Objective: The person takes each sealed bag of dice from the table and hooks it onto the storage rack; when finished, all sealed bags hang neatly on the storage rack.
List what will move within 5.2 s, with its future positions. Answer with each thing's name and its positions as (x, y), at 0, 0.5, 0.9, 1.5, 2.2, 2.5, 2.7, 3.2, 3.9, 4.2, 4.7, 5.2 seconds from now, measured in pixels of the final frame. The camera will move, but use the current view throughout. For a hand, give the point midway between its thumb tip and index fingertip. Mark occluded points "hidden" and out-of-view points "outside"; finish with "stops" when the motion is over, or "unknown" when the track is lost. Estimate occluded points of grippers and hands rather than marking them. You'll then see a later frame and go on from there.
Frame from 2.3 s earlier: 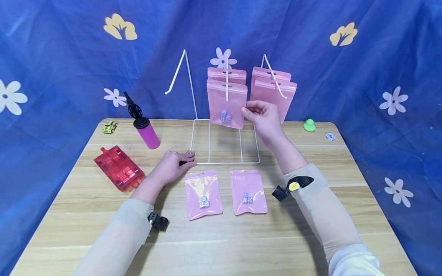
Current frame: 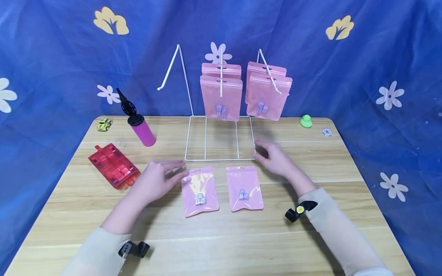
pink sealed bag of dice: (200, 191) (200, 191) (200, 191) (199, 190) (200, 188) (200, 187) (199, 179) (184, 151) (168, 117) (167, 115) (173, 100) (177, 87)
left hand: (174, 170) (170, 184) (170, 196) (174, 197) (173, 187) (175, 183) (174, 181) (154, 153) (141, 118) (142, 115) (148, 100) (154, 88)

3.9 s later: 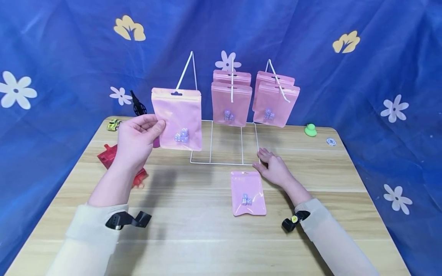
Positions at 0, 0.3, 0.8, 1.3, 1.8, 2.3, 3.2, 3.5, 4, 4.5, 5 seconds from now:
pink sealed bag of dice: (178, 120) (178, 117) (184, 103) (190, 91) (189, 87) stops
pink sealed bag of dice: (248, 193) (248, 193) (248, 193) (248, 193) (248, 193) (248, 193) (248, 193) (248, 193) (250, 192) (255, 194) (239, 188)
left hand: (153, 120) (153, 117) (159, 102) (165, 92) (165, 91) (159, 108) (207, 183) (215, 189) (223, 190) (230, 191) (216, 188)

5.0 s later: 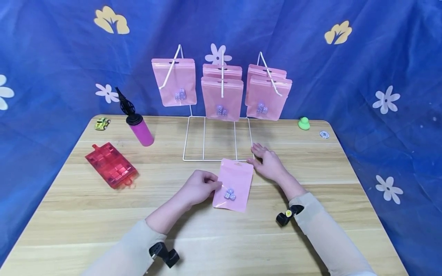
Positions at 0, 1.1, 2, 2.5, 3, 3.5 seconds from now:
pink sealed bag of dice: (233, 186) (194, 143) (168, 116) (172, 108) (175, 99) (174, 92)
left hand: (209, 186) (163, 147) (140, 119) (145, 110) (150, 102) (149, 98)

